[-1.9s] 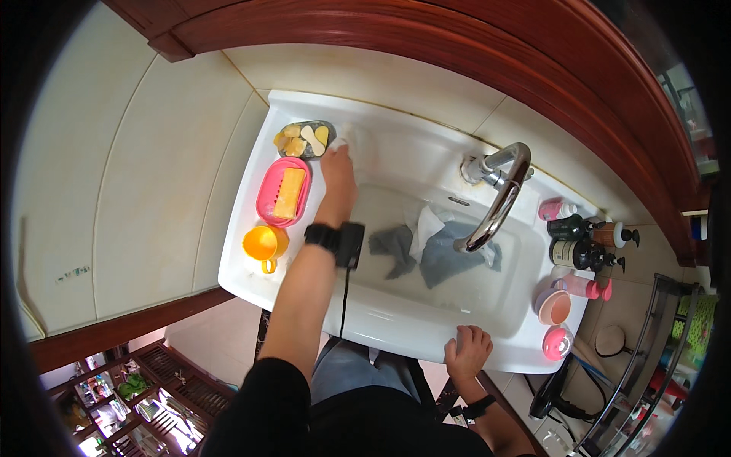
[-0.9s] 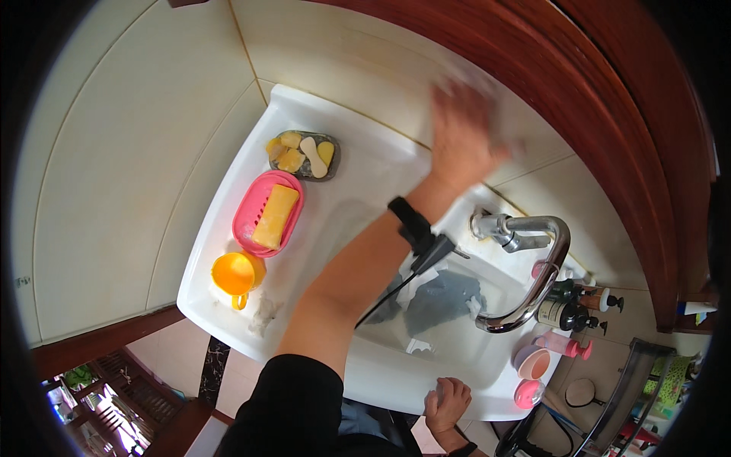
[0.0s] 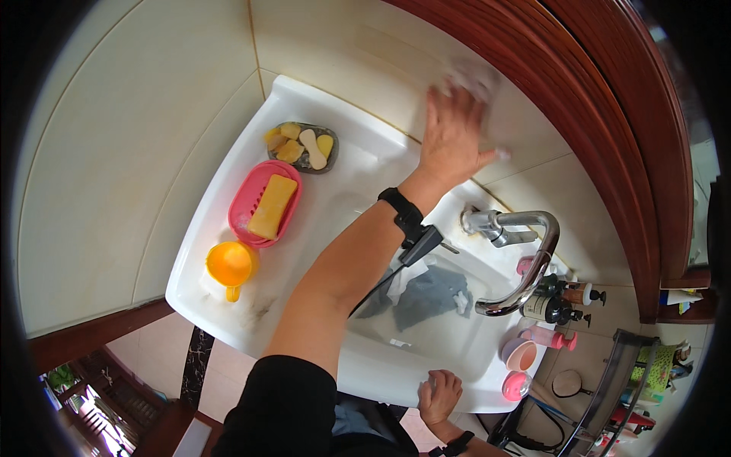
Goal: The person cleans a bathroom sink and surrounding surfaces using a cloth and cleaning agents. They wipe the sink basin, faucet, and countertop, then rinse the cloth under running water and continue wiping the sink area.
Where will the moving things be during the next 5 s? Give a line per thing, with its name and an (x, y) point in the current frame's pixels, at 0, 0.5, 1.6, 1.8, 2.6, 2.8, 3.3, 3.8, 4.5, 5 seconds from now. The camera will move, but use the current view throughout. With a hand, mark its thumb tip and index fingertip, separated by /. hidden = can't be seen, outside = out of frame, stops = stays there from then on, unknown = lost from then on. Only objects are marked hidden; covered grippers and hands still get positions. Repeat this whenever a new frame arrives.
small white wiping cloth: (471, 82) (409, 91) hidden hidden hidden hidden hidden (523, 190) (443, 163) (439, 167)
left hand: (503, 148)/(478, 89) (456, 121)/(409, 89) outside (343, 1)/outside (474, 116)/(478, 88) (495, 65)/(518, 83) (525, 178)/(538, 174) (510, 159)/(521, 181) (428, 169)/(446, 167) (424, 163)/(439, 164)

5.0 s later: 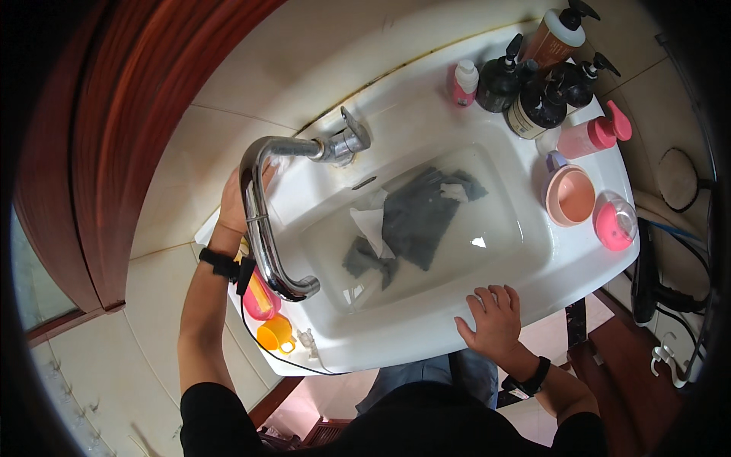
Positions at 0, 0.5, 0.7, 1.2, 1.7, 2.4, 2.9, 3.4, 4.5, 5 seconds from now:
small white wiping cloth: (278, 163) (308, 128) (300, 156) (298, 132) (323, 125) (290, 161) (291, 155) (261, 179) (197, 217) (299, 128)
left hand: (266, 180)/(272, 164) (291, 167)/(304, 147) (280, 179)/(295, 160) (283, 173)/(299, 152) (309, 159)/(318, 132) (280, 189)/(281, 143) (288, 183)/(291, 137) (256, 202)/(259, 183) (202, 234)/(196, 219) (321, 163)/(303, 138)
right hand: (462, 319)/(475, 301) (465, 320)/(476, 302) (465, 320)/(474, 302) (467, 319)/(475, 302) (470, 320)/(475, 300) (467, 317)/(474, 300) (465, 318)/(473, 301) (476, 314)/(480, 296) stops

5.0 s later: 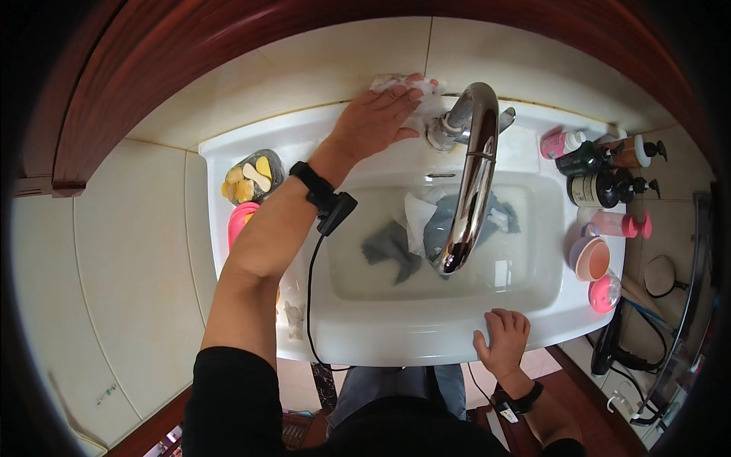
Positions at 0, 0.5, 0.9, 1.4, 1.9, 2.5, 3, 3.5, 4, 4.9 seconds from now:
small white wiping cloth: (407, 88) (421, 83) (393, 63) (402, 48) (373, 62) (365, 80) (479, 179) (511, 141) (516, 150) (451, 150)
left hand: (406, 132)/(405, 99) (421, 126)/(432, 92) (379, 111)/(385, 75) (392, 102)/(396, 62) (369, 115)/(369, 73) (355, 108)/(369, 95) (465, 199)/(480, 184) (510, 177)/(512, 149) (519, 184)/(511, 154) (475, 186)/(454, 145)
right hand: (480, 333)/(491, 317) (477, 332)/(489, 315) (475, 334)/(489, 317) (476, 330)/(490, 316) (475, 329)/(490, 315) (472, 327)/(488, 317) (498, 325)/(509, 311) (508, 326)/(522, 309) stops

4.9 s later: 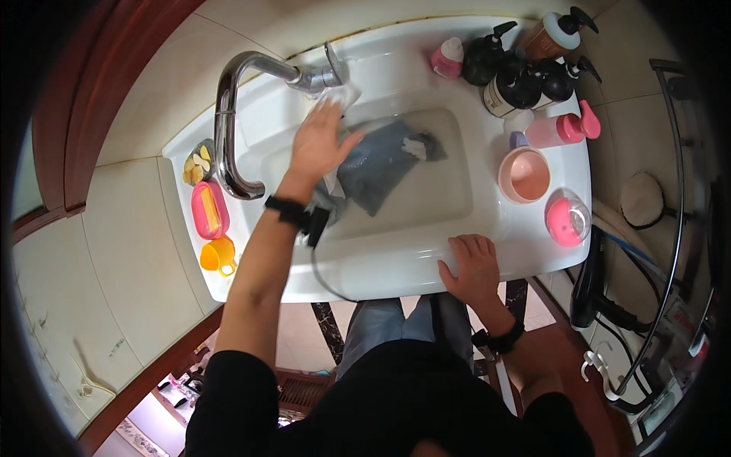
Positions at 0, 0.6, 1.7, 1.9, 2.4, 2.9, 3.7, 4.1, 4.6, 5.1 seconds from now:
small white wiping cloth: (335, 98) (318, 101) (280, 102) (296, 107) (283, 97) (322, 105) (350, 76) (351, 67) (371, 64) (363, 65)
left hand: (368, 123)/(339, 92) (324, 132)/(324, 109) (318, 132)/(309, 112) (319, 140)/(310, 119) (315, 130)/(310, 109) (368, 135)/(355, 101) (384, 119)/(364, 85) (386, 114)/(368, 85) (410, 110)/(398, 69) (396, 112)/(390, 73)
right hand: (445, 263)/(454, 240) (334, 131)/(321, 102) (297, 129)/(290, 111) (300, 132)/(292, 115) (295, 126)/(287, 107) (349, 122)/(338, 94) (367, 104)/(350, 81) (366, 98)/(349, 73) (391, 85)/(382, 61) (379, 84)/(382, 61)

